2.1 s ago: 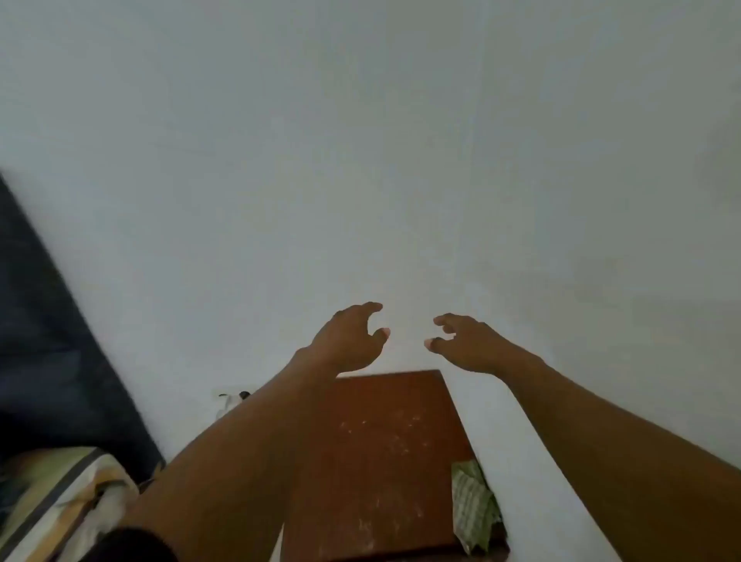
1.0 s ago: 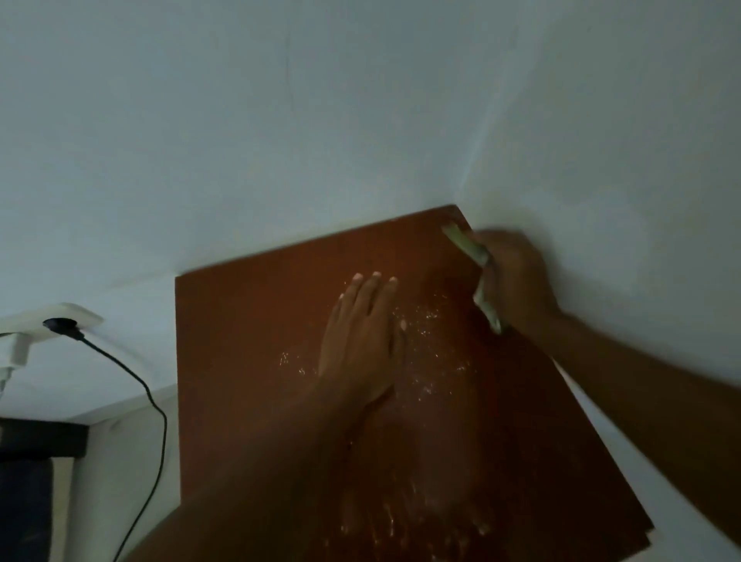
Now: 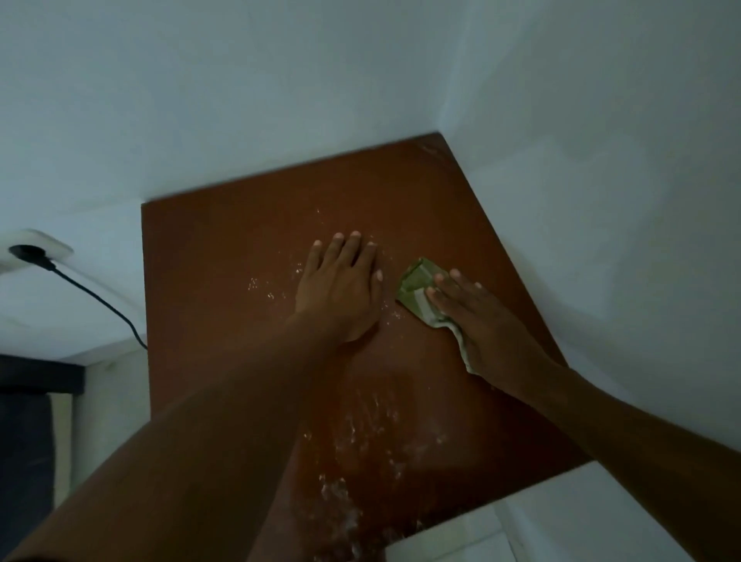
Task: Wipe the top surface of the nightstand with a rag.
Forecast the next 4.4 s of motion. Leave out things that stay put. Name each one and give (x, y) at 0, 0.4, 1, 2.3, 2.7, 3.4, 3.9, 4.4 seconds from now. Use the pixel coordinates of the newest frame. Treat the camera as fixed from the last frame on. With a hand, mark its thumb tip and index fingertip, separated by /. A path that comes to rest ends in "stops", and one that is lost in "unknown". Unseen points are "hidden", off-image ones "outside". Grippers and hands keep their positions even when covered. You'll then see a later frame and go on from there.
green checked rag: (433, 305) (460, 456) (441, 208) (387, 159) (376, 220) (415, 484) (332, 186) (360, 341)
left hand: (378, 267)/(368, 237) (394, 366)/(378, 323) (381, 334)/(371, 297) (343, 311)/(333, 279) (341, 312)/(330, 278) (342, 383)/(327, 333) (307, 335)/(292, 292) (299, 339)/(290, 296)
right hand: (460, 323)/(435, 288) (544, 508)/(482, 475) (481, 233)/(447, 196) (412, 175)/(392, 147) (410, 250)/(374, 212) (470, 509)/(418, 495) (366, 212)/(336, 180) (387, 355)/(352, 339)

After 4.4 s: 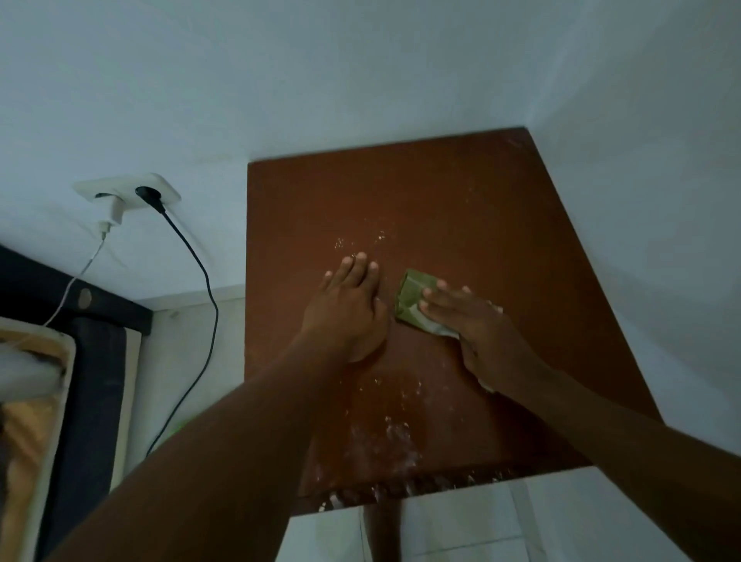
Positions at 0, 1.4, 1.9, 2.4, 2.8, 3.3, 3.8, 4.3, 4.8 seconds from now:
green checked rag: (428, 308) (450, 232) (438, 422) (416, 192) (430, 212) (505, 132) (521, 149) (562, 238) (596, 358)
left hand: (380, 294)/(372, 257) (427, 262)/(427, 228) (393, 360)/(387, 315) (346, 305)/(340, 265) (397, 238)/(396, 206) (453, 229)/(442, 201) (455, 228)/(442, 202) (463, 250)/(446, 218) (486, 371)/(465, 327)
right hand: (457, 321)/(426, 302) (475, 245)/(448, 228) (483, 447)/(441, 419) (446, 210)/(416, 177) (451, 231)/(428, 217) (524, 148)/(510, 126) (528, 179)/(527, 155) (573, 278)/(566, 243) (619, 405)/(602, 360)

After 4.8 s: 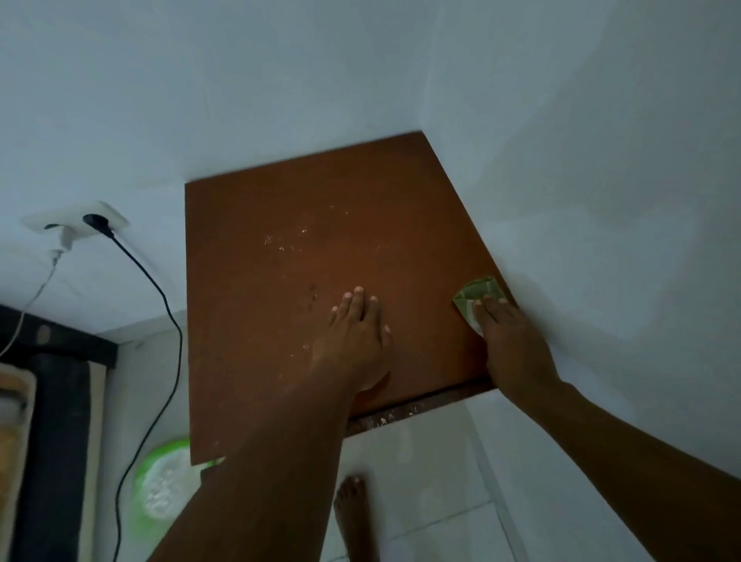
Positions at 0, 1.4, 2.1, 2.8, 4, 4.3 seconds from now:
green checked rag: (478, 301) (338, 165) (317, 258) (323, 434) (304, 360) (287, 188)
left hand: (386, 321)/(373, 292) (297, 217)/(288, 201) (282, 274)/(276, 246) (278, 397)/(269, 360) (254, 359)/(251, 321) (230, 291)/(231, 261)
right hand: (498, 335)/(484, 303) (352, 185)/(335, 157) (340, 271)/(307, 251) (351, 434)/(316, 433) (334, 363)/(297, 352) (302, 190)/(277, 173)

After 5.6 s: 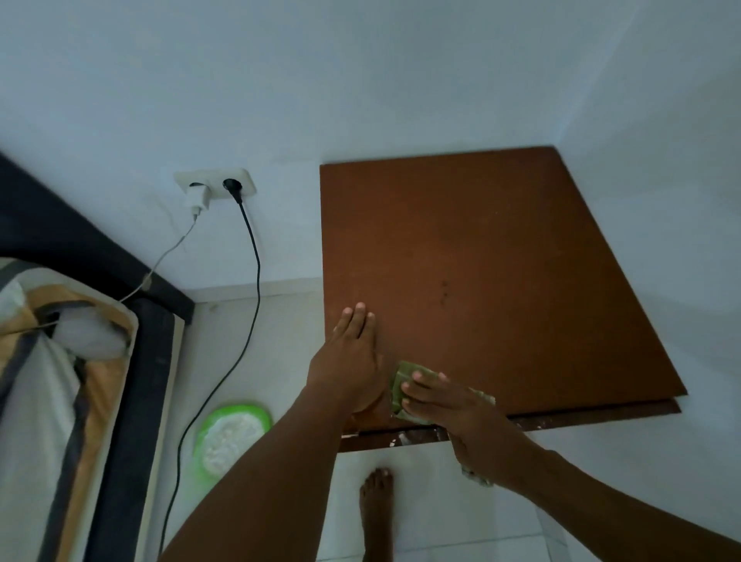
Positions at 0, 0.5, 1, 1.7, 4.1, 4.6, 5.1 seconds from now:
green checked rag: (421, 395) (498, 186) (444, 234) (390, 431) hidden (349, 361) (343, 189)
left hand: (378, 342)/(369, 306) (414, 263)/(407, 235) (415, 265)/(407, 231) (338, 365)/(338, 325) (303, 324)/(327, 275) (303, 321)/(328, 276) (308, 300)/(327, 253)
right hand: (449, 420)/(405, 398) (514, 196)/(490, 170) (458, 249)/(435, 234) (420, 440)/(381, 433) unknown

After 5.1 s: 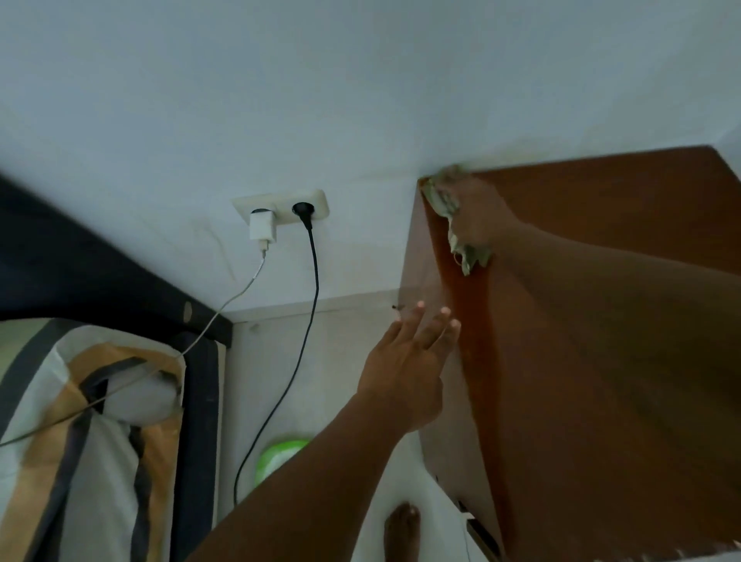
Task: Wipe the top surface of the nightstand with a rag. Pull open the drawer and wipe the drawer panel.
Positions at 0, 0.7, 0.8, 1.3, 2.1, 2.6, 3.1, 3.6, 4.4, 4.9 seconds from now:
green checked rag: (449, 214) (493, 356) (498, 398) (587, 508) (564, 513) (569, 535) (582, 475) (542, 502) outside outside
left hand: (435, 371)/(458, 310) (430, 374)/(450, 311) (438, 375)/(450, 310) (517, 559)/(520, 471) (503, 544)/(523, 469) (501, 532)/(529, 476) (505, 519)/(524, 471) (502, 525)/(500, 471) outside/(497, 530) outside/(503, 532)
right hand: (458, 216)/(441, 184) (511, 379)/(475, 338) (516, 423)/(479, 382) (604, 523)/(572, 483) (597, 554)/(549, 516) (580, 539)/(539, 519) (578, 466)/(545, 436) (548, 495)/(496, 475) outside outside/(523, 555)

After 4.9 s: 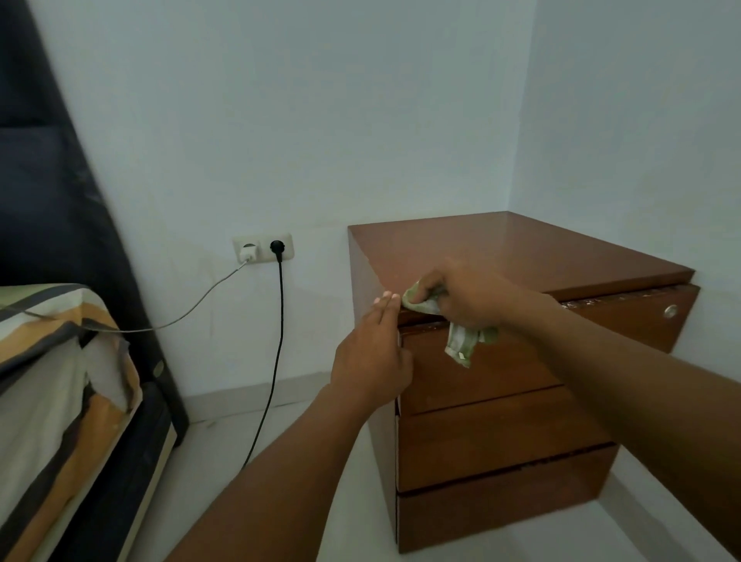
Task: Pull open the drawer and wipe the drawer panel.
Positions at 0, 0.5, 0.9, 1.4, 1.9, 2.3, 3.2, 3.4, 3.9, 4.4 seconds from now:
green checked rag: (449, 321) (489, 333) (491, 334) (495, 334) (495, 333) (504, 332) (476, 344) (445, 377) (510, 348) (635, 320)
brown wooden drawer with lock: (565, 341) (565, 341) (565, 341) (569, 344) (572, 342) (576, 343) (590, 367) (583, 365) (598, 360) (598, 360)
left hand: (401, 345)/(396, 290) (432, 395)/(420, 331) (443, 381)/(423, 318) (455, 377)/(424, 316) (448, 380)/(423, 312) (464, 380)/(425, 312) (427, 388)/(404, 324) (448, 387)/(408, 336) (484, 379)/(467, 314) (556, 351)/(553, 290)
right hand: (434, 297)/(412, 300) (497, 317)/(465, 299) (501, 317)/(467, 300) (505, 315)/(468, 299) (503, 311)/(470, 297) (506, 307)/(472, 295) (489, 341)/(461, 316) (444, 367)/(425, 337) (500, 380)/(507, 323) (638, 334)/(640, 299)

